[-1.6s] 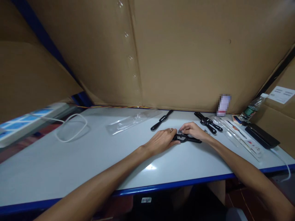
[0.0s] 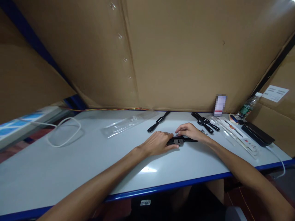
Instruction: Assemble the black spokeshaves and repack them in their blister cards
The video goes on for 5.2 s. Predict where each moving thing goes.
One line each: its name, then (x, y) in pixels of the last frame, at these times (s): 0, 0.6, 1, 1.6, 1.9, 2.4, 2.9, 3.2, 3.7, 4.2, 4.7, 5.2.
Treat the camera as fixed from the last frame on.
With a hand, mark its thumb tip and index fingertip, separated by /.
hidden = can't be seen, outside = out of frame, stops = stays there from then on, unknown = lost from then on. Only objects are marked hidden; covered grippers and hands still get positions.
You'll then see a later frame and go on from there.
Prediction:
black cap iron: hidden (198, 134) (198, 134) (198, 134) (198, 134) (198, 133) (188, 128) (179, 135) (178, 141) stops
left hand: (179, 146)/(171, 142) (176, 140)/(170, 144) (176, 140)/(169, 144) (171, 138)/(168, 144) (170, 138)/(168, 144) (171, 138)/(168, 144) (171, 138)/(168, 144) (171, 138)/(168, 144) (170, 138)/(168, 144) (171, 138)/(168, 144) (174, 139)/(169, 144) (177, 142)/(169, 144)
right hand: (178, 133)/(175, 134) (206, 127)/(203, 128) (203, 130)/(200, 131) (189, 128)/(188, 126) (192, 124)/(191, 125) (201, 137)/(197, 133) (186, 129)/(185, 129) (179, 135)/(178, 134) (177, 139)/(176, 139) (188, 120)/(187, 122) (196, 119)/(194, 120) (191, 124)/(189, 125)

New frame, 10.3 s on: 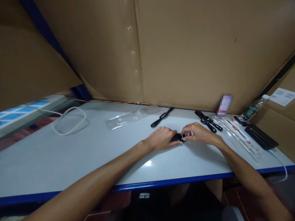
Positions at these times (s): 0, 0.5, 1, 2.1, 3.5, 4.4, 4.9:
right hand: (184, 140)/(182, 138) (180, 135)/(186, 141) (181, 139)/(186, 142) (180, 135)/(186, 141) (180, 134)/(186, 140) (182, 137)/(187, 143) (185, 140)/(179, 139)

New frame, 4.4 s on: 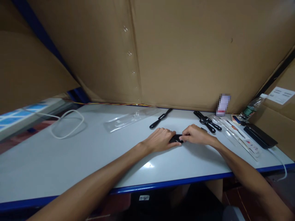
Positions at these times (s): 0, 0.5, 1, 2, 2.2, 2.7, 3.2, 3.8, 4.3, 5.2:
black spokeshave: (177, 138) (178, 138) (178, 139) (179, 138) (180, 139) (181, 142) (187, 119) stops
black spokeshave: (162, 117) (162, 117) (162, 117) (162, 117) (162, 116) (161, 118) (165, 112) (180, 132) (181, 137) (182, 140)
steel spokeshave blade: hidden hidden hidden hidden (204, 131) (204, 131) (204, 131) (203, 131) (196, 119) (183, 132)
left hand: (181, 144)/(173, 140) (180, 144)/(173, 138) (181, 144)/(174, 139) (163, 123)/(161, 118) (161, 123)/(160, 120) (157, 125)/(159, 119) (162, 118)/(164, 110) (172, 135)/(176, 130) (171, 137)/(177, 134) (172, 138)/(175, 138)
right hand: (181, 138)/(186, 143) (184, 141)/(178, 139) (183, 142)/(178, 140) (181, 143)/(179, 140) (179, 145)/(179, 140) (178, 139)/(179, 140) (201, 112)/(200, 114) (200, 135)/(200, 129) (193, 120)/(196, 121) (185, 134)/(185, 132)

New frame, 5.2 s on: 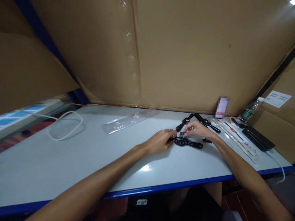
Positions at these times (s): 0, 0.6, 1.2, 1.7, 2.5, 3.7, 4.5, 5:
steel spokeshave blade: (183, 134) (181, 134) (181, 135) (180, 141) stops
black cap iron: (207, 141) (207, 141) (207, 141) (207, 141) (207, 141) (207, 141) (198, 131) (182, 134)
left hand: (171, 141)/(174, 141) (170, 141)/(175, 140) (170, 141)/(174, 141) (171, 141)/(174, 140) (177, 140)/(174, 140) (175, 138)/(171, 139) (174, 134)/(172, 139) (167, 136)/(173, 137)
right hand: (185, 136)/(184, 134) (183, 134)/(182, 130) (183, 135)/(180, 134) (180, 141)/(178, 137) (187, 134)/(186, 131) (201, 132)/(198, 133) (196, 130)/(195, 130) (181, 132)/(177, 132)

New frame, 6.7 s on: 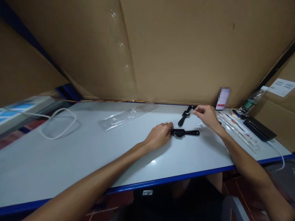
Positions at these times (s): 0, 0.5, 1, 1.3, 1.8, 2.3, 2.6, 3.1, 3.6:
small silver thumb screw: (201, 125) (200, 124) (182, 129) (178, 131) (176, 133) (177, 131) (176, 133) (176, 133) (178, 132)
left hand: (167, 131)/(172, 131) (167, 131)/(172, 132) (168, 130)/(173, 131) (167, 130)/(172, 132) (168, 130)/(173, 131) (178, 137)/(177, 129) (179, 137)/(176, 132) (179, 138)/(176, 132) (178, 141)/(179, 132)
right hand: (193, 112)/(192, 114) (201, 124)/(200, 125) (181, 128)/(182, 128) (178, 132)/(178, 133) (177, 132)/(175, 135) (178, 131)/(177, 134) (177, 132)/(176, 137) (177, 133)/(177, 138) (181, 133)/(176, 135)

